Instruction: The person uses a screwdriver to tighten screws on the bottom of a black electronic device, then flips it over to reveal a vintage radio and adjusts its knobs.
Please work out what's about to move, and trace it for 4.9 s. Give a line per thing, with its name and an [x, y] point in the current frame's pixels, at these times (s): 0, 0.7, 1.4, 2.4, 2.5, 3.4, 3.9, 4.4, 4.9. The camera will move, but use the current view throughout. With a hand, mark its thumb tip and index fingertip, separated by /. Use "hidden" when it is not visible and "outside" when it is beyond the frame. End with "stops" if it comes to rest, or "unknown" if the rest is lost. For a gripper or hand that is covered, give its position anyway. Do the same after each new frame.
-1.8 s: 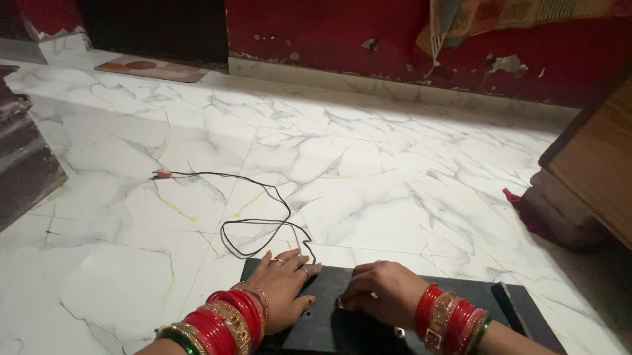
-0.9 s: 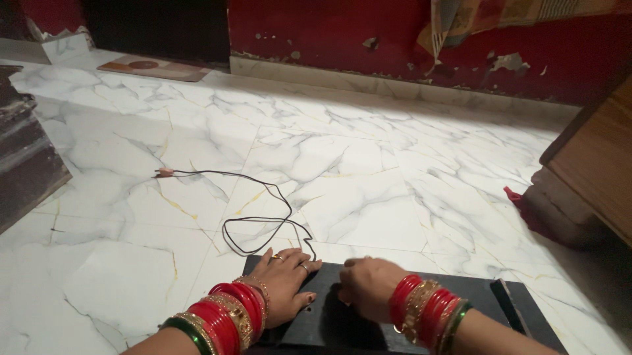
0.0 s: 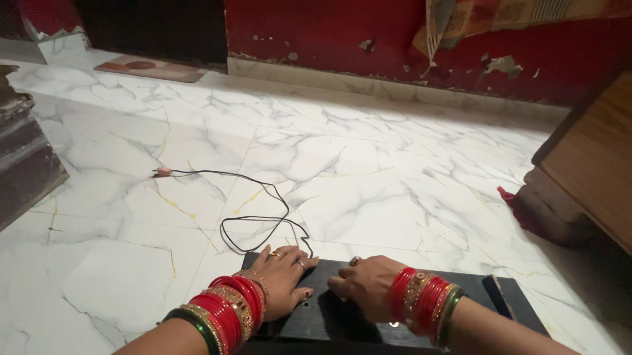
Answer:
brass screw with hex collar: hidden [340, 296] [338, 295] hidden hidden hidden hidden [331, 283] hidden
left hand: [313, 293]/[313, 260] [313, 292]/[313, 260] [311, 294]/[312, 261] [312, 292]/[312, 260] [312, 292]/[312, 261] [313, 290]/[313, 257] [310, 288]/[312, 255] [307, 274]/[310, 249] outside/[401, 265]
right hand: [359, 303]/[343, 292] [358, 298]/[351, 292] [357, 301]/[350, 294] [339, 295]/[341, 285] [341, 295]/[343, 286] [343, 295]/[342, 280] [348, 293]/[341, 282] [429, 273]/[434, 271] outside

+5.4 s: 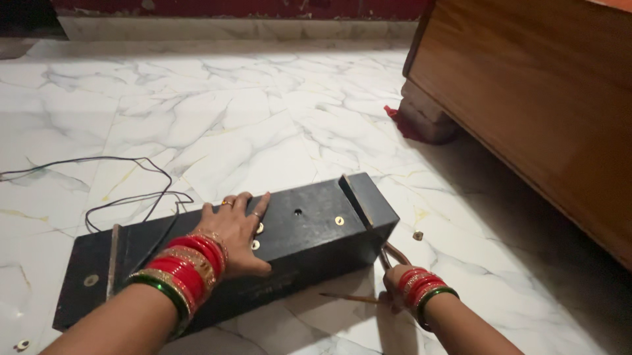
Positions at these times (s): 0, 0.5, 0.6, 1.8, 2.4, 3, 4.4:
green-handled screwdriver: [373, 300] [380, 284] [386, 260] [302, 174] [295, 169] [277, 170] [273, 162]
left hand: [265, 274]/[264, 194] [267, 280]/[251, 195] [267, 269]/[245, 194] [255, 259]/[232, 201] [255, 262]/[230, 199] [255, 260]/[231, 199] [285, 184]/[280, 181]
right hand: [395, 313]/[399, 297] [405, 283]/[402, 285] [411, 261]/[407, 261] [336, 149]/[316, 166] [323, 153]/[305, 165] [303, 166]/[298, 165] [288, 149]/[301, 137]

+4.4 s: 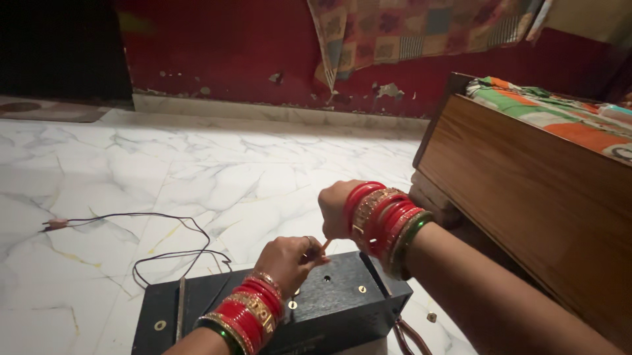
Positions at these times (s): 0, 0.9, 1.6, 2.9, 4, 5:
green-handled screwdriver: [327, 244] [309, 233] [317, 234] [309, 231] [311, 236] [302, 234]
left hand: [327, 260]/[322, 256] [323, 244]/[311, 246] [317, 251]/[317, 252] [314, 258]/[309, 258] [311, 263]/[311, 261] [316, 261]/[305, 261]
right hand: [334, 232]/[343, 223] [302, 199]/[296, 177] [311, 198]/[310, 178] [303, 198]/[304, 171] [304, 199]/[295, 172] [289, 200]/[278, 181]

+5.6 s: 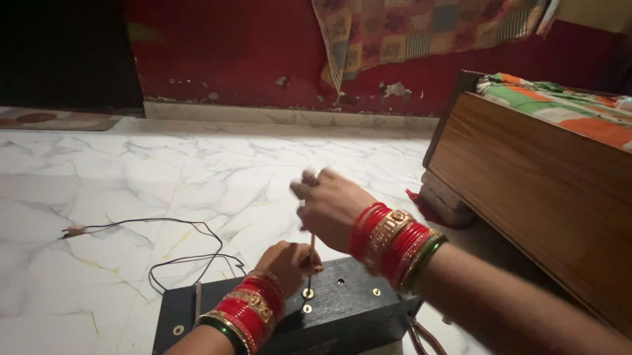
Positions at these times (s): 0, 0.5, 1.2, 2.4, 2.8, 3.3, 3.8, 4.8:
green-handled screwdriver: [313, 237] [325, 244] [357, 251] [345, 246] [333, 247] [334, 248] [331, 228] [308, 246]
left hand: [321, 266]/[318, 267] [290, 347]/[278, 259] [261, 351]/[273, 270] [265, 350]/[275, 273] [262, 351]/[273, 273] [265, 352]/[275, 271] [271, 329]/[256, 275] [260, 313]/[263, 283]
right hand: [305, 232]/[313, 220] [346, 238]/[349, 232] [373, 246]/[377, 241] [363, 237]/[369, 241] [362, 241]/[370, 237] [344, 234]/[352, 228] [351, 221]/[361, 229] [330, 232]/[342, 244]

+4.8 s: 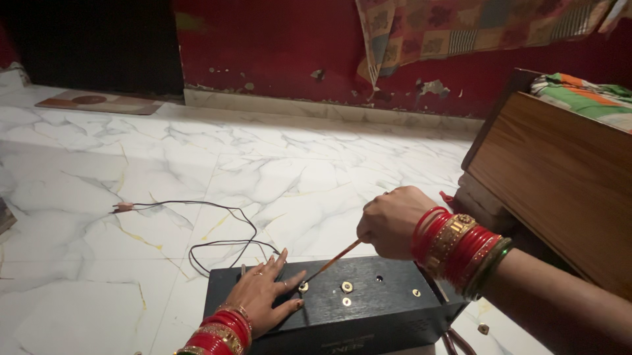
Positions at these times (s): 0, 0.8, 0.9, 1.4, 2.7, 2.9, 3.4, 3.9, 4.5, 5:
green-handled screwdriver: [357, 243] [352, 245] [351, 245] [344, 243] [321, 233] [328, 233] [320, 232] [323, 233] [324, 236] [319, 230]
left hand: [302, 304]/[303, 275] [301, 304]/[302, 280] [300, 303]/[302, 279] [311, 293]/[310, 267] [314, 266]/[312, 264] [318, 270]/[312, 258] [316, 263]/[313, 258] [316, 261]/[314, 261] [325, 262]/[318, 259] [316, 258]/[318, 254]
right hand: [380, 230]/[392, 243] [375, 234]/[388, 245] [376, 234]/[389, 244] [354, 244]/[357, 247] [332, 220]/[335, 213] [333, 221]/[345, 213] [334, 216]/[332, 212] [327, 224]/[333, 212] [332, 228]/[348, 219] [317, 222]/[337, 211]

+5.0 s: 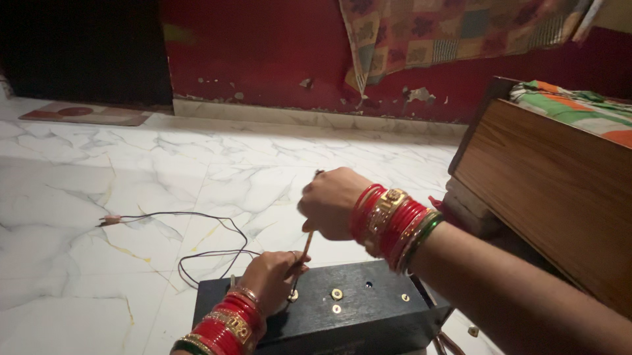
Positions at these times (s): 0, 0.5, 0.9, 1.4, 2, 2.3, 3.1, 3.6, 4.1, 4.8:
green-handled screwdriver: [309, 239] [317, 240] [314, 239] [320, 239] [313, 238] [312, 240] [315, 244] [302, 239] [312, 242] [293, 254]
left hand: [307, 268]/[309, 263] [305, 267]/[305, 267] [308, 269]/[309, 265] [310, 273]/[309, 260] [307, 265]/[307, 261] [313, 267]/[306, 264] [309, 271]/[310, 267] [311, 259]/[302, 248] [316, 261]/[308, 262] [303, 265]/[295, 267]
right hand: [306, 230]/[326, 219] [322, 236]/[326, 221] [307, 229]/[325, 216] [325, 229]/[343, 222] [319, 225]/[326, 218] [303, 224]/[332, 219] [329, 232]/[337, 232] [315, 220]/[320, 224] [319, 233]/[335, 230] [305, 250]/[317, 242]

